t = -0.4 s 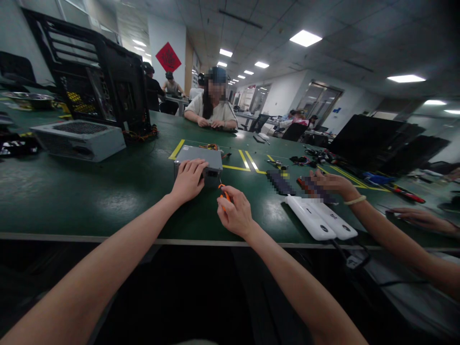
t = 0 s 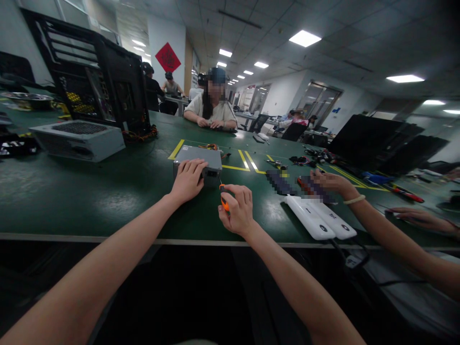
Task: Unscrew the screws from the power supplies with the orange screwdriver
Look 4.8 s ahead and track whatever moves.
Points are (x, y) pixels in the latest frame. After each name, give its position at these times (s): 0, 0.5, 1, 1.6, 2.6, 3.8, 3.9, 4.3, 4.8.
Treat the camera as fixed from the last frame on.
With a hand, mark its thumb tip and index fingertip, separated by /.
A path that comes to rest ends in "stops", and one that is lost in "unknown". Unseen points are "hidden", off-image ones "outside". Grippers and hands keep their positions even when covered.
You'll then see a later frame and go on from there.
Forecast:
right hand: (219, 205)/(219, 196) (217, 208)/(213, 200) (216, 209)/(212, 202) (214, 209)/(212, 204) (209, 215)/(209, 207) (210, 219)/(206, 204) (209, 219)/(204, 206) (210, 220)/(207, 205) (209, 220)/(210, 204)

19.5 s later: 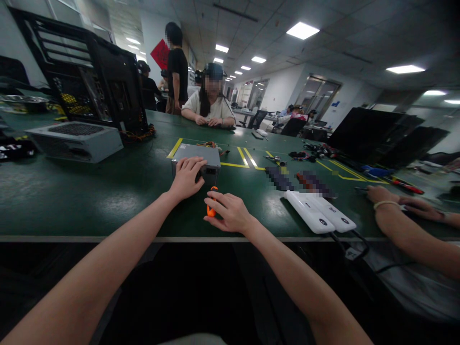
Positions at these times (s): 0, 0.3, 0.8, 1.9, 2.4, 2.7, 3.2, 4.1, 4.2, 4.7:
orange and black screwdriver: (213, 196) (214, 196) (215, 196) (214, 196) (216, 194) (223, 188) stops
right hand: (206, 219)/(205, 202) (207, 219)/(207, 201) (207, 218)/(205, 201) (207, 218)/(205, 201) (211, 215)/(207, 201) (215, 201)/(216, 195) (218, 196)/(220, 190) (218, 195)/(222, 188) (218, 196)/(221, 188) (219, 199)/(219, 190)

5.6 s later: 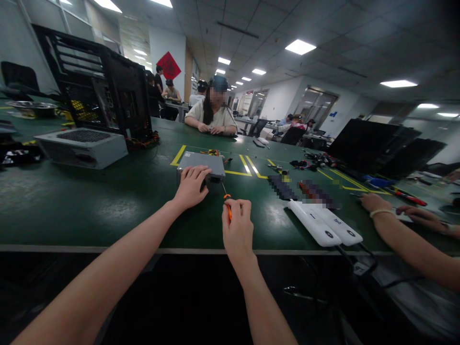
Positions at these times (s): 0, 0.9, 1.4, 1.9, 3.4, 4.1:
right hand: (228, 208)/(225, 204) (223, 217)/(219, 206) (219, 210)/(229, 204) (224, 206)/(220, 207) stops

